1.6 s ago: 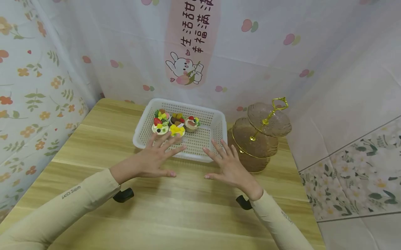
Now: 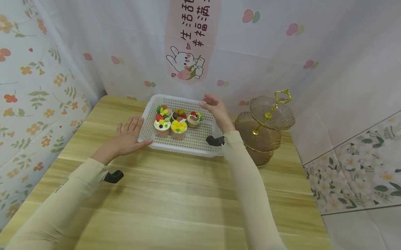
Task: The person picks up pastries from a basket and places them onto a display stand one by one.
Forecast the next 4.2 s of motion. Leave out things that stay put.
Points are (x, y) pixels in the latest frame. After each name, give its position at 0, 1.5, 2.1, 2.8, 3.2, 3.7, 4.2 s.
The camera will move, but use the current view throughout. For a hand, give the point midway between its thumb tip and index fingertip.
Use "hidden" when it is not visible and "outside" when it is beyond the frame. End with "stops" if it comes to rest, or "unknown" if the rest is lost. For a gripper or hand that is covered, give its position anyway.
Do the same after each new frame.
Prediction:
pink cream cake with berries: (194, 119) (195, 120) (200, 114) (204, 100) (232, 99) (276, 108) (273, 111)
right hand: (204, 99) (198, 119) (204, 113) (211, 100) (241, 101) (282, 110) (280, 114)

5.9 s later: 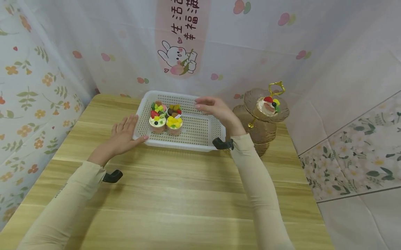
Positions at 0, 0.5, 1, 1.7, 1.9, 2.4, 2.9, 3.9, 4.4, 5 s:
yellow mango-topped cake: (174, 124) (174, 124) (174, 124) (174, 125) (174, 125) (173, 125) (174, 125) (182, 117) (188, 108) (199, 111)
right hand: (198, 103) (184, 117) (180, 121) (180, 122) (179, 122) (178, 123) (179, 122) (188, 116) (196, 109) (207, 113)

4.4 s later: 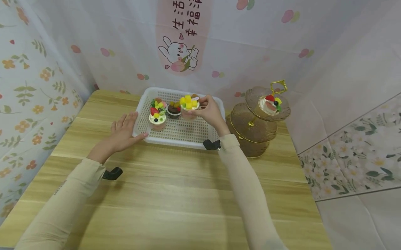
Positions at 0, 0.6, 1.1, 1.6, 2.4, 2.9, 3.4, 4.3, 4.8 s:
yellow mango-topped cake: (189, 106) (200, 109) (214, 120) (233, 129) (252, 130) (252, 127) stops
right hand: (196, 107) (208, 111) (221, 124) (239, 133) (258, 135) (257, 131) stops

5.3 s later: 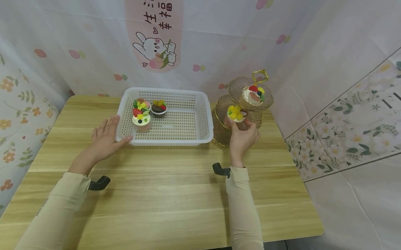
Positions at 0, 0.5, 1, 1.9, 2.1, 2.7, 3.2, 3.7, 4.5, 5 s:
cream cake with strawberry, kiwi and blueberry: (142, 120) (142, 120) (142, 120) (142, 120) (142, 120) (141, 120) (141, 120) (140, 118) (140, 94) (150, 89)
right hand: (240, 120) (239, 122) (194, 109) (148, 113) (147, 116) (147, 117) (146, 117) (145, 115) (148, 95) (161, 91)

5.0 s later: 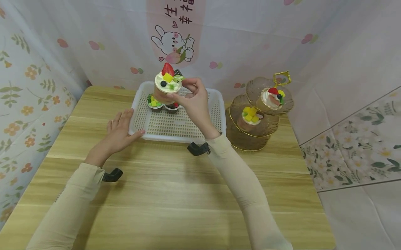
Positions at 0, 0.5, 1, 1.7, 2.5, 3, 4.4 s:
cream cake with strawberry, kiwi and blueberry: (167, 85) (192, 93) (227, 115) (272, 132) (278, 127) (275, 126) (269, 121)
right hand: (178, 88) (203, 100) (238, 123) (279, 141) (285, 134) (281, 131) (276, 123)

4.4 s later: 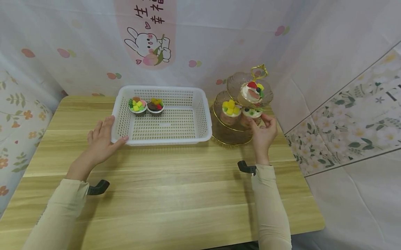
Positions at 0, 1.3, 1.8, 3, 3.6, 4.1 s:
right hand: (258, 116) (257, 117) (258, 118) (175, 108) (165, 104) (161, 107)

